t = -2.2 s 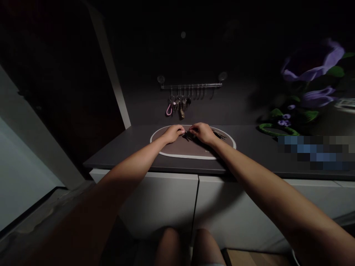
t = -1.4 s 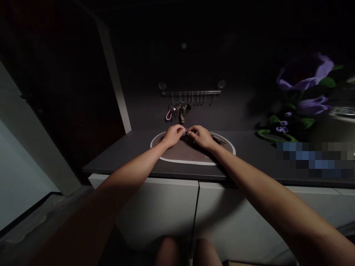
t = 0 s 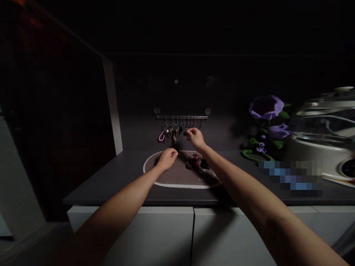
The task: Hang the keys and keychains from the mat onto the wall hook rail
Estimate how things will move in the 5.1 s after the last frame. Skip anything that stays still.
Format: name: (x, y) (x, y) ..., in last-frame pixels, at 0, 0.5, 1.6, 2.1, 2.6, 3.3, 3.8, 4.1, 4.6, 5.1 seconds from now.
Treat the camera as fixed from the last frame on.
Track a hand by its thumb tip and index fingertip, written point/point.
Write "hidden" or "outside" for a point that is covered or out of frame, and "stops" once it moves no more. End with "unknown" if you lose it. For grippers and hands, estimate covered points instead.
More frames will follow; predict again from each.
black-headed key with brown fob: (190, 163) (190, 163) (190, 163) (190, 163) (190, 163) (190, 163) (190, 159) (189, 158) (189, 155) (189, 152)
left hand: (177, 153)/(178, 155) (176, 153)/(177, 155) (176, 154)/(177, 156) (178, 151)/(180, 153) (186, 152)/(187, 152) (188, 155)/(188, 159) (182, 148)/(183, 152) (180, 145)/(180, 150) (178, 142)/(180, 146) (177, 139)/(179, 142)
right hand: (187, 131)/(187, 132) (185, 122)/(183, 124) (187, 128)/(186, 131) (195, 133)/(195, 133) (199, 142)/(197, 143) (196, 149)/(194, 149) (196, 149)/(194, 149) (196, 149)/(194, 149) (194, 151)/(191, 149) (191, 151)/(188, 150)

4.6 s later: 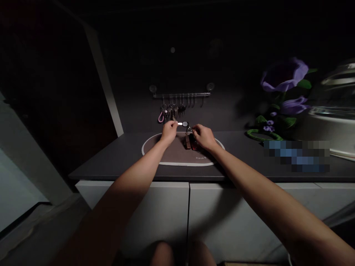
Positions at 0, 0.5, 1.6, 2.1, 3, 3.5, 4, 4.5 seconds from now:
black-headed key with brown fob: (187, 134) (187, 131) (192, 127) (194, 123) (189, 114) (188, 114) stops
left hand: (177, 122)/(179, 126) (175, 119)/(178, 122) (182, 129)/(183, 133) (187, 132)/(189, 134) (180, 128)/(181, 132) stops
right hand: (194, 130)/(191, 129) (190, 130)/(188, 129) (200, 119)/(199, 120) (199, 114)/(200, 116) (191, 101)/(191, 102) (190, 101)/(190, 103) (189, 104)/(189, 106) (190, 106)/(190, 107)

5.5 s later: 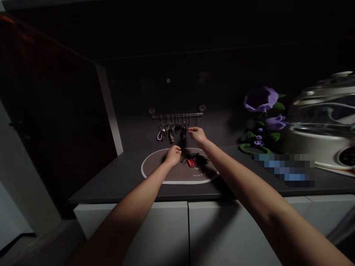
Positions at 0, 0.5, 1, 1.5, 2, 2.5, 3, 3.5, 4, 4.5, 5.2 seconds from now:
ring of black and silver keys: hidden (188, 156) (188, 156) (185, 152) (186, 147) (187, 147) (187, 148) (191, 150) (190, 149) (188, 142) (187, 128)
left hand: (180, 152)/(181, 150) (187, 148)/(186, 148) (187, 153)/(187, 154) (185, 147)/(185, 148) (183, 141)/(183, 142) (184, 141)/(183, 142) (186, 142)/(185, 142) (187, 142)/(187, 141) (189, 140)/(188, 142) (183, 138)/(184, 138) (179, 140)/(180, 140)
right hand: (188, 132)/(187, 130) (198, 138)/(196, 135) (195, 144)/(192, 141) (195, 146)/(191, 143) (190, 147)/(189, 146) (190, 146)/(186, 146) (190, 144)/(189, 144) (191, 140)/(191, 141) (190, 142)/(190, 141) (189, 135)/(190, 137) (188, 119)/(189, 121)

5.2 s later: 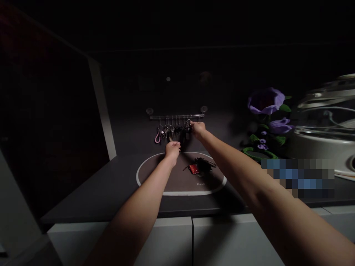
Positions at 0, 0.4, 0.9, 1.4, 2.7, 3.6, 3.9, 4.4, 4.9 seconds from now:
car key bunch with red tag and strap: (199, 167) (199, 167) (199, 167) (199, 167) (201, 167) (200, 163) (200, 162) (199, 159) (194, 153)
left hand: (179, 144)/(181, 143) (179, 144)/(180, 143) (179, 144)/(180, 143) (186, 146)/(185, 146) (192, 154)/(193, 153) (195, 153)/(196, 152) (197, 150)/(197, 149) (195, 145)/(197, 145) (187, 139)/(189, 141)
right hand: (189, 121)/(190, 123) (188, 122)/(189, 124) (190, 127)/(190, 127) (191, 128)/(193, 127) (202, 158)/(202, 158) (202, 146)/(200, 148) (203, 141)/(200, 144) (204, 140)/(200, 141) (201, 142)/(199, 142)

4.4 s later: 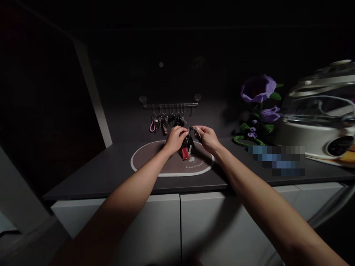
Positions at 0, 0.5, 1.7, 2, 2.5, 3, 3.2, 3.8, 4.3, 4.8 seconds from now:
car key bunch with red tag and strap: (189, 144) (184, 139) (183, 145) (183, 146) (184, 140) (183, 140) (183, 140) (192, 127) (190, 123) (188, 123)
left hand: (187, 132)/(189, 132) (179, 126)/(181, 128) (181, 131)/(181, 131) (185, 132)/(184, 133) (185, 126)/(185, 127) (182, 126)/(183, 128) (182, 125)/(182, 126) (176, 126)/(178, 127) stops
right hand: (195, 126)/(192, 128) (191, 129)/(191, 129) (185, 139)/(182, 136) (185, 136)/(184, 135) (187, 130)/(185, 129) (185, 127)/(184, 129) (184, 127)/(184, 129) (191, 111)/(192, 114) (189, 109)/(189, 111) (189, 109)/(188, 112)

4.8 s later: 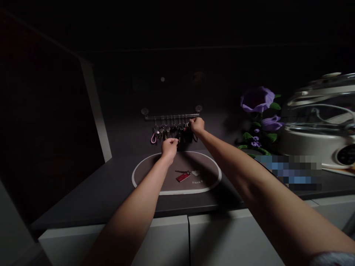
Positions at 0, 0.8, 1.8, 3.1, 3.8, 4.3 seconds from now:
key with red rectangular tag: (183, 177) (183, 177) (183, 177) (187, 168) (189, 160) (191, 159)
left hand: (177, 140)/(179, 140) (176, 141)/(178, 141) (184, 163)/(185, 159) (186, 164)/(186, 162) (189, 152)/(186, 151) (191, 150)/(188, 149)
right hand: (190, 120)/(189, 123) (190, 125)/(189, 126) (191, 154)/(191, 155) (190, 159)/(192, 160) (188, 155)/(187, 154) (191, 153)/(189, 153)

